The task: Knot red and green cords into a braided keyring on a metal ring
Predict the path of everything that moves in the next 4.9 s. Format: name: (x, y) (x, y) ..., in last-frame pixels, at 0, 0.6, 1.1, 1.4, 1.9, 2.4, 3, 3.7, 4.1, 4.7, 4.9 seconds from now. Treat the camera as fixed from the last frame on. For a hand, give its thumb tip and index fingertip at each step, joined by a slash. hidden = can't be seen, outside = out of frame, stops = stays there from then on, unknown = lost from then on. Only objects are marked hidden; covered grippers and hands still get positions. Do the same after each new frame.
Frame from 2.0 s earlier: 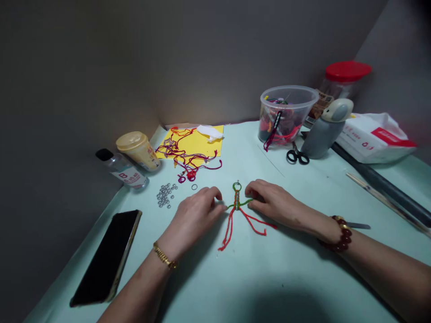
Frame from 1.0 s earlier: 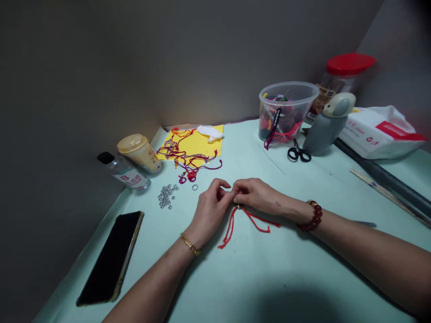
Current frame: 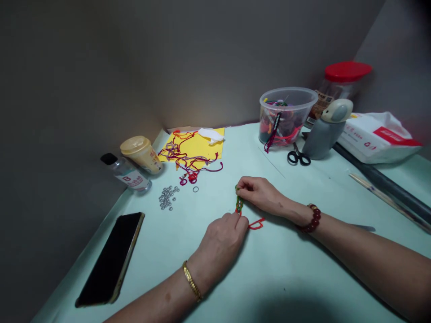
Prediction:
right hand: (240, 193)/(241, 196) (240, 190)/(237, 195) (243, 185)/(236, 185) (244, 183)/(238, 183) (244, 181)/(241, 180) (237, 185)/(233, 185) (230, 194)/(231, 199) (237, 193)/(234, 197) (238, 186)/(236, 192) stops

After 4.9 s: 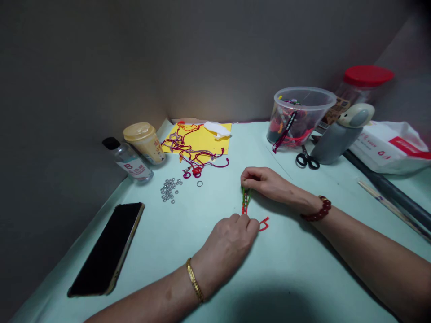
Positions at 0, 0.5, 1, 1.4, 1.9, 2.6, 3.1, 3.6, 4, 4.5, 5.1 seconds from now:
right hand: (245, 184)/(245, 188) (256, 196)/(255, 202) (249, 182)/(249, 187) (248, 184)/(248, 189) (259, 195)/(258, 201) (255, 197)/(257, 200) (255, 194)/(257, 199) (259, 200)/(262, 203) (249, 190)/(249, 190) (245, 183)/(246, 187) (244, 184)/(244, 187)

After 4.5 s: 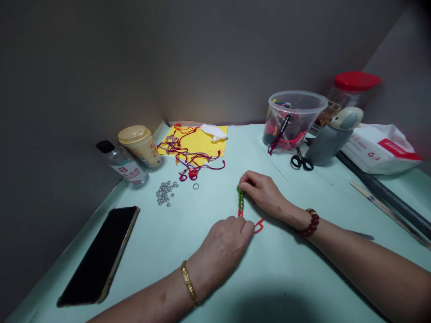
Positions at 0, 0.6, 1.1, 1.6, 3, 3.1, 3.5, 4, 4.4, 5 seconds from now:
left hand: (239, 233)/(246, 240) (241, 235)/(246, 241) (236, 225)/(240, 225) (232, 218)/(236, 215) (229, 217)/(232, 222) (229, 216)/(231, 221) (230, 206)/(238, 202) (236, 204)/(237, 205) (234, 210)/(233, 212) (237, 215)/(234, 219)
right hand: (241, 185)/(242, 189) (240, 186)/(241, 190) (256, 203)/(253, 203) (255, 225)/(257, 232) (265, 227)/(268, 232) (268, 228)/(272, 234) (257, 200)/(255, 206) (250, 201)/(246, 205) (253, 208)/(250, 211) (248, 211)/(245, 215)

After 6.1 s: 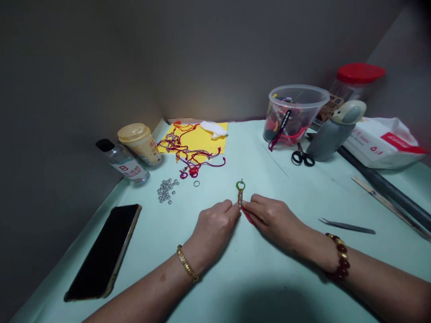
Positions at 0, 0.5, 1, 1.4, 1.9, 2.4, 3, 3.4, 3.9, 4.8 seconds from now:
red and green braided cord keyring: (240, 201) (240, 200) (243, 201) (244, 200) (245, 200) (247, 193) (284, 281) (289, 287) (272, 245) (266, 244)
left hand: (236, 214)/(238, 215) (231, 211)/(229, 221) (237, 227)/(236, 235) (234, 227)/(235, 237) (250, 200)/(248, 216) (255, 191)/(253, 194) (289, 311)/(293, 313) (286, 273)/(294, 269) (281, 253)/(285, 245) (274, 247)/(271, 252)
right hand: (248, 211)/(245, 217) (255, 208)/(254, 218) (248, 227)/(244, 233) (248, 228)/(246, 234) (248, 219)/(243, 223) (263, 212)/(256, 213) (290, 258)/(267, 254) (301, 271)/(279, 262) (272, 227)/(266, 232) (269, 223)/(265, 231)

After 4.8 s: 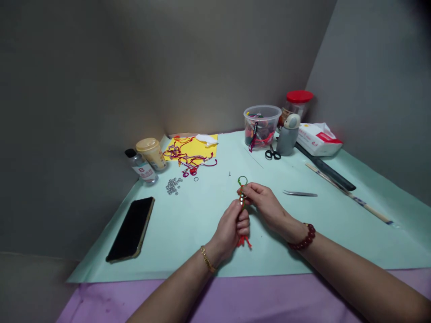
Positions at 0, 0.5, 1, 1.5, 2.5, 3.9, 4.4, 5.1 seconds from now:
left hand: (245, 200)/(246, 208) (244, 201)/(249, 209) (238, 204)/(248, 208) (243, 204)/(250, 207) (249, 207)/(253, 210) (248, 206)/(250, 216) (248, 207)/(250, 217) (249, 212)/(252, 220)
right hand: (241, 187)/(241, 196) (242, 186)/(244, 195) (243, 185)/(244, 195) (243, 184)/(244, 195) (244, 186)/(245, 195) (241, 188)/(238, 196) (239, 196)/(239, 196) (242, 189)/(244, 194)

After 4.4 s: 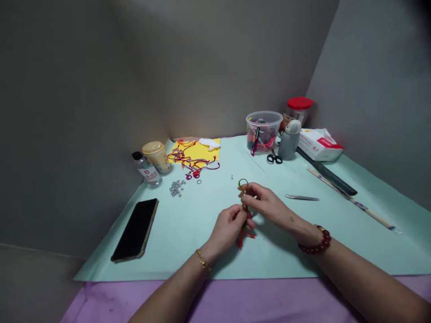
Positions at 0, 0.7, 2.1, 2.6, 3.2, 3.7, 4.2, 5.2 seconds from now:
red and green braided cord keyring: (244, 207) (249, 208) (249, 208) (246, 207) (236, 199) (232, 196) (230, 197) (237, 200)
left hand: (251, 209)/(252, 219) (252, 214)/(255, 223) (253, 214)/(256, 223) (251, 212)/(252, 220) (242, 202)/(246, 205) (239, 201)/(242, 203) (236, 202)/(240, 201) (242, 202)/(245, 210)
right hand: (242, 198)/(242, 198) (245, 191)/(246, 196) (247, 190)/(256, 203) (243, 198)/(249, 207) (246, 193)/(251, 203) (240, 211)/(244, 218) (240, 214)/(236, 216) (242, 198)/(241, 204)

